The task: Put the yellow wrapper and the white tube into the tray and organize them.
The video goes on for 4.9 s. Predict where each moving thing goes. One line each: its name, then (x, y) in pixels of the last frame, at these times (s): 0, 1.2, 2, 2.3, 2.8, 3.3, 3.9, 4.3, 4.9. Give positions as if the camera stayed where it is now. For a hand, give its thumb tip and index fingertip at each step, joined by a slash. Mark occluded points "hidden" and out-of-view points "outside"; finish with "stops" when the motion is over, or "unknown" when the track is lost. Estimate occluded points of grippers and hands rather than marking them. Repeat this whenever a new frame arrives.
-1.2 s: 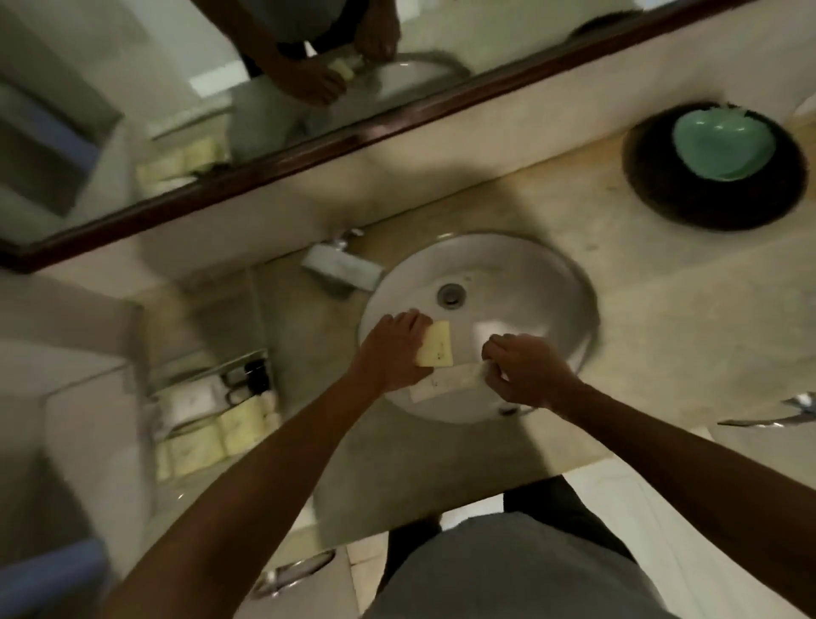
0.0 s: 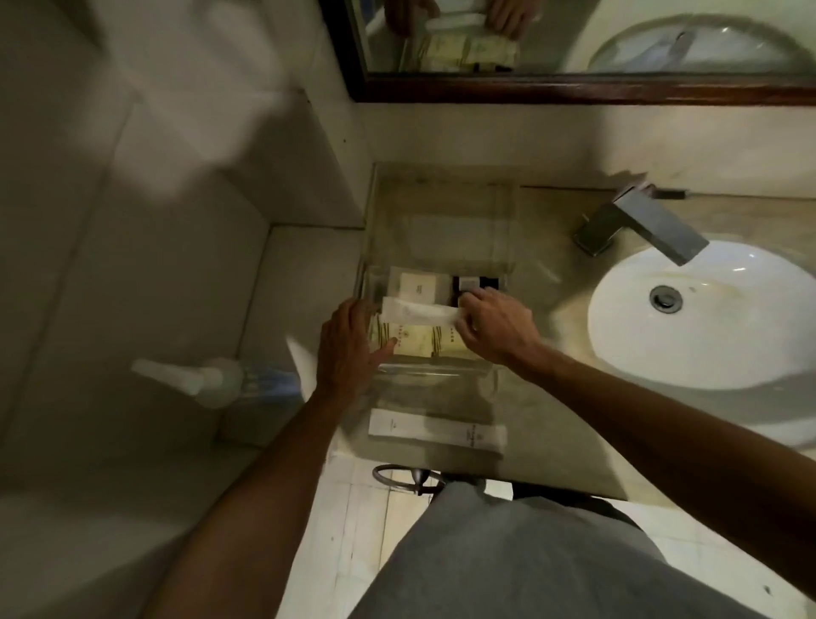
long white tube packet: (423, 313) (433, 318) (429, 298) (434, 296) stops
long white tube packet: (437, 430) (437, 340) (430, 326) (433, 323) stops
clear acrylic drawer tray: (430, 322) (430, 322) (430, 322) (430, 322) (431, 324) (434, 312) (436, 302) (437, 322) (436, 322)
left hand: (396, 344)/(367, 308) (417, 346)/(416, 316) (429, 323)/(419, 286) (433, 322)/(419, 284) (393, 379)/(356, 317) (391, 366)/(361, 305) (393, 356)/(361, 299) (401, 374)/(392, 282) (426, 314)/(406, 282)
right hand: (456, 318)/(464, 314) (461, 347)/(468, 312) (445, 320)/(473, 284) (443, 319)/(472, 284) (478, 378)/(507, 310) (477, 366)/(505, 300) (479, 356)/(504, 288) (474, 379)/(501, 304) (478, 381)/(506, 301)

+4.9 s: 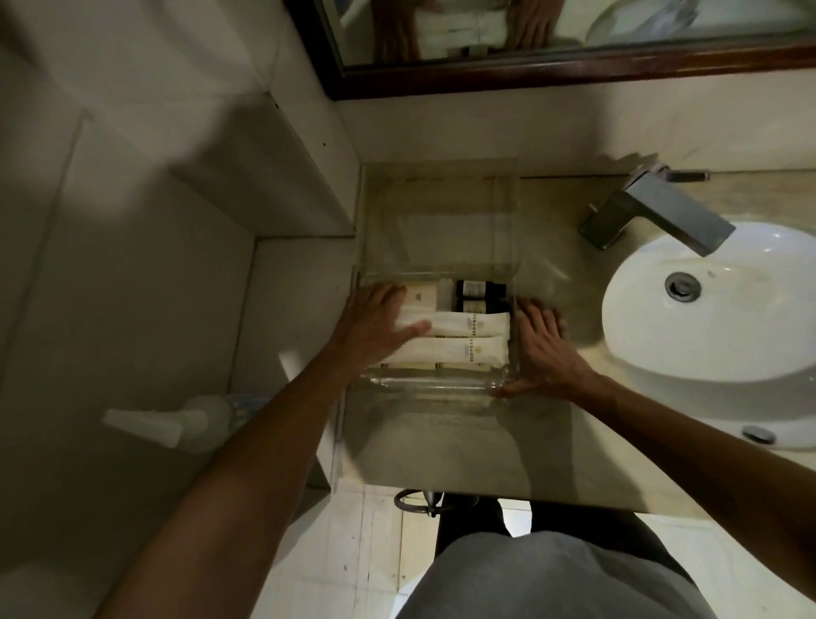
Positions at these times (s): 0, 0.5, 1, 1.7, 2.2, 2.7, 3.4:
clear acrylic drawer tray: (439, 332) (439, 332) (437, 331) (433, 316) (435, 283) (438, 251) (437, 214)
left hand: (427, 326)/(403, 291) (389, 284)/(373, 287) (402, 371)/(357, 324) (391, 369)/(354, 305) (398, 336)/(356, 278) (396, 305)/(390, 277) (395, 272)/(402, 240)
right hand: (489, 395)/(513, 304) (489, 394)/(515, 306) (492, 392)/(513, 302) (485, 375)/(508, 287) (486, 341)/(520, 270) (506, 308)/(502, 267) (493, 271)/(485, 219)

